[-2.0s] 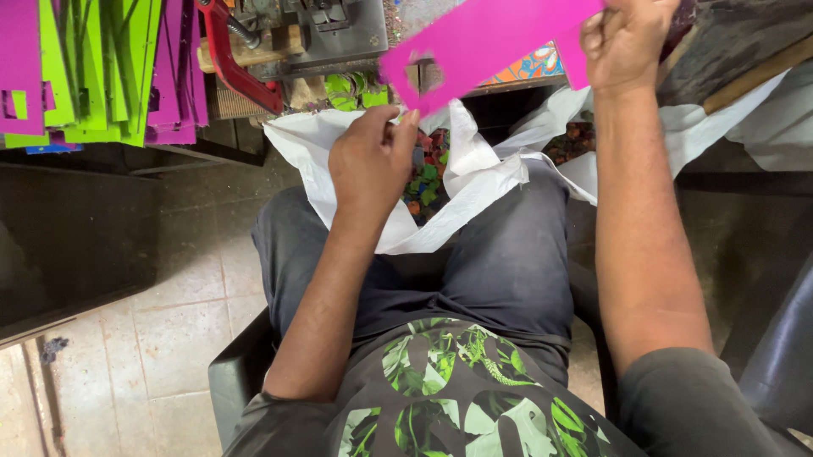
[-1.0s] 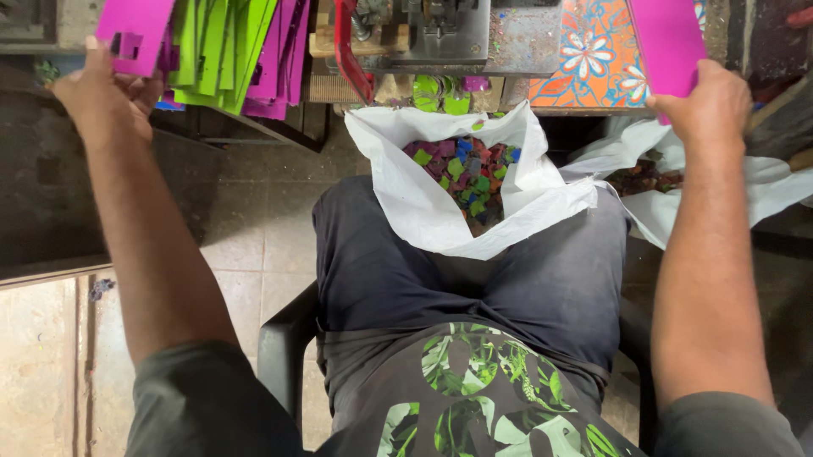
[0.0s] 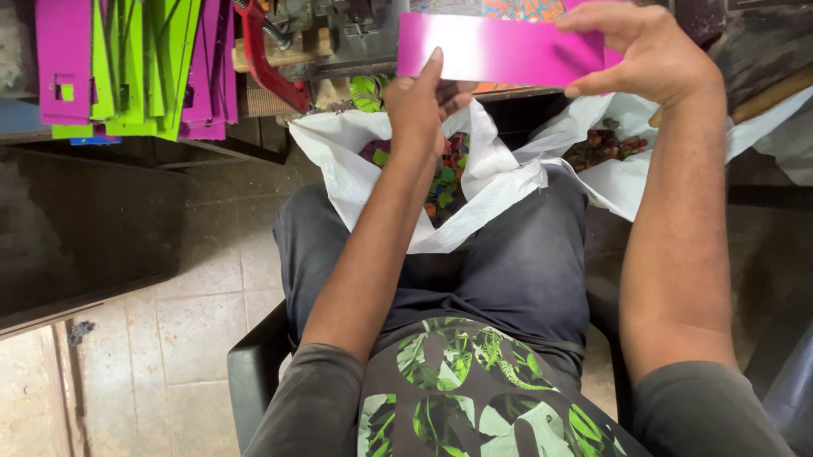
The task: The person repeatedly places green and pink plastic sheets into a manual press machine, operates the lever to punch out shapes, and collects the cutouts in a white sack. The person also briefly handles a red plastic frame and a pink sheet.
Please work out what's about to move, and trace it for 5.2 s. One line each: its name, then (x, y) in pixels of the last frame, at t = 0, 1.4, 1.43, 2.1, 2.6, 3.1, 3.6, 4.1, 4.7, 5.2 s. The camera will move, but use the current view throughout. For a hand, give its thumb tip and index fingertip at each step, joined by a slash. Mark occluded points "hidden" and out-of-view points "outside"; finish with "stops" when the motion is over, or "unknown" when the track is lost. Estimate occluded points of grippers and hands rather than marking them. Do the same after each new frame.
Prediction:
pink plastic sheet: (502, 49) (441, 20) (440, 21) (440, 22) (442, 20) (444, 18) (445, 19) (472, 21) (482, 68) (291, 179)
left hand: (439, 48)/(454, 60) (405, 103)/(354, 45) (406, 103)/(355, 45) (408, 105)/(356, 47) (409, 106)/(356, 46) (411, 108)/(357, 45) (412, 107)/(358, 46) (404, 130)/(382, 109) (374, 117)/(342, 64) (276, 274)/(223, 213)
right hand: (571, 94)/(563, 25) (507, 33)/outside (507, 33)/outside (514, 28)/(530, 1) (523, 18)/(513, 13) (528, 12)/(513, 8) (533, 12)/(520, 8) (573, 7)/(575, 23) (592, 10)/(592, 39) (548, 55)/(583, 4)

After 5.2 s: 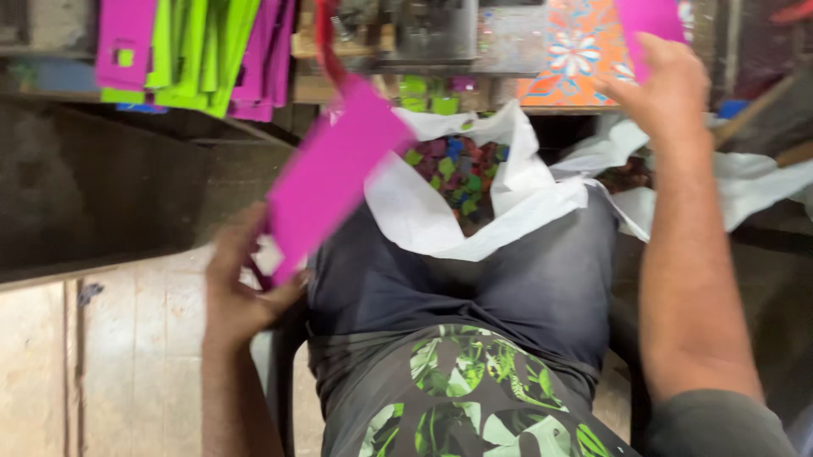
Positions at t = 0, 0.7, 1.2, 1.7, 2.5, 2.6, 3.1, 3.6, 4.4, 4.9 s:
pink plastic sheet: (330, 175) (122, 32) stops
pink plastic sheet: (650, 19) (657, 17) (688, 36) (587, 53) (562, 37) (560, 38) (555, 37) (554, 39) (546, 42) (496, 35)
left hand: (307, 268)/(265, 203) (160, 62)/(159, 59) (562, 117)/(549, 103) (532, 61)/(542, 67) (493, 53)/(510, 75) (497, 76)/(491, 73) (482, 111)/(470, 44) (485, 115)/(469, 44) (475, 110)/(460, 43) (439, 109)/(414, 44)
right hand: (597, 82)/(641, 36) (642, 86)/(689, 22) (694, 94)/(707, 31) (667, 93)/(686, 35) (640, 56)/(656, 24) (638, 59)/(654, 36) (627, 58)/(643, 59) (626, 51)/(639, 53) (618, 52)/(637, 64) (570, 51)/(585, 26)

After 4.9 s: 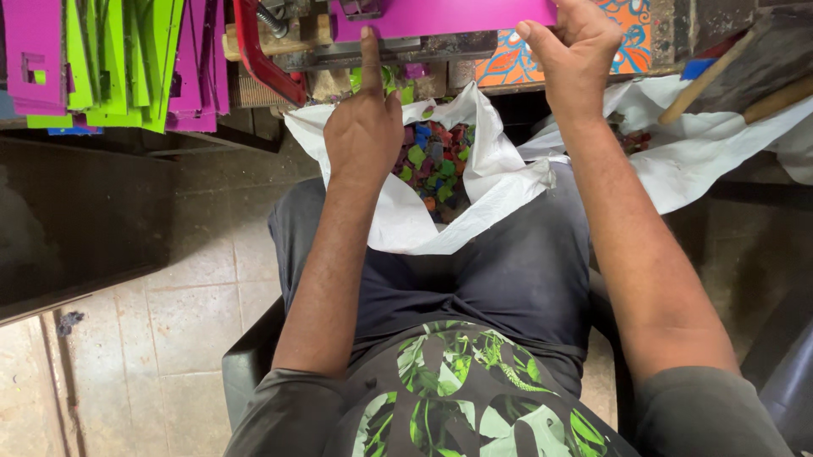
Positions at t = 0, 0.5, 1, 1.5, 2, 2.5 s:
right hand: (522, 25)/outside (523, 24)/(536, 15) (524, 23)/(545, 11) (523, 24)/outside (532, 14)/(537, 1) (543, 8)/outside

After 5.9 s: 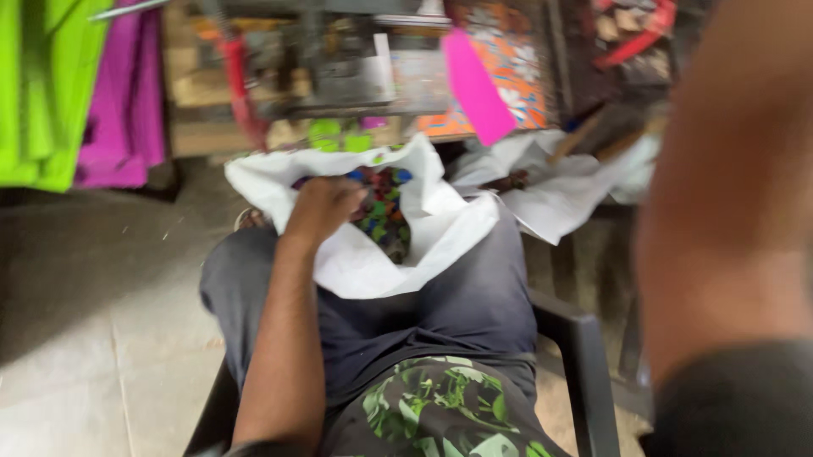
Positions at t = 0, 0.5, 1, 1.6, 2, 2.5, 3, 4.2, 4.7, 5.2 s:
red plastic frame: hidden hidden hidden (468, 188) (460, 208) (464, 174) (467, 185) (458, 192) (471, 198) (428, 198)
left hand: (361, 194)/(360, 196) (377, 193)/(376, 186) (381, 188)/(381, 180) (376, 178)/(387, 157) (391, 191)/(398, 187) (384, 189)/(388, 184) (399, 206)/(396, 201) (391, 203)/(390, 202) (406, 212)/(407, 212) (371, 195)/(376, 191)

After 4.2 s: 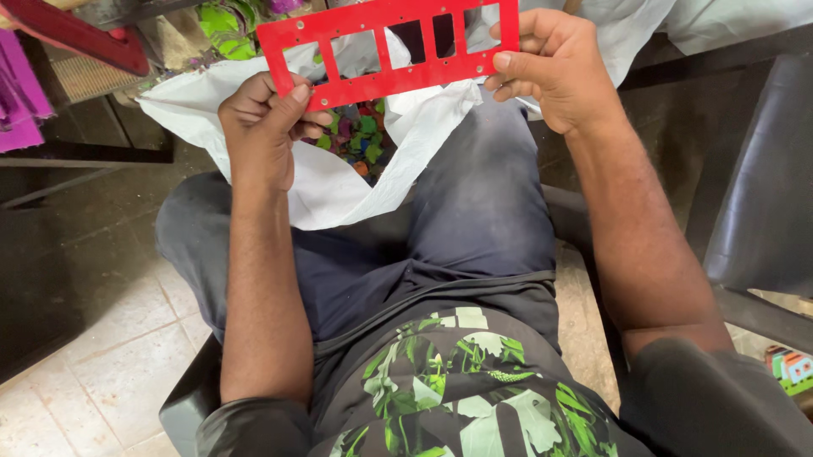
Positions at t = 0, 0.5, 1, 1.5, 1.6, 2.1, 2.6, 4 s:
pink plastic sheet: outside outside outside outside outside (616, 26) (556, 22) (469, 116)
red plastic frame: (390, 48) (414, 54) (359, 70) (335, 34) (337, 36) outside (547, 40) (599, 180)
left hand: (301, 84)/(303, 84) (326, 94)/(332, 95) (277, 80)/(288, 74) (242, 63)/(260, 55) (244, 63)/(265, 56) (354, 47)/(372, 25) (538, 92)/(548, 73) (544, 59)/(582, 20)
right hand: (500, 55)/(499, 36) (506, 46)/(514, 34) outside outside outside (701, 121)/(641, 59) (605, 112)/(644, 72) (592, 141)/(574, 132)

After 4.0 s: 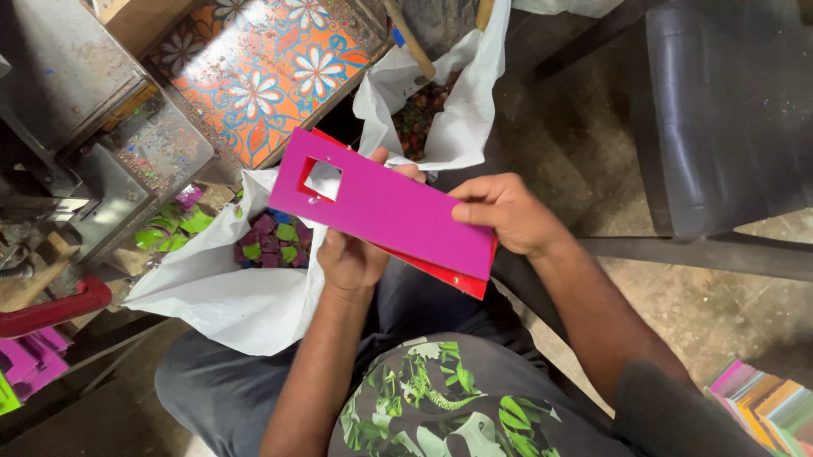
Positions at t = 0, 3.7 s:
red plastic frame: (438, 272) (446, 163)
left hand: (333, 226)/(383, 151) (411, 155)/(432, 148)

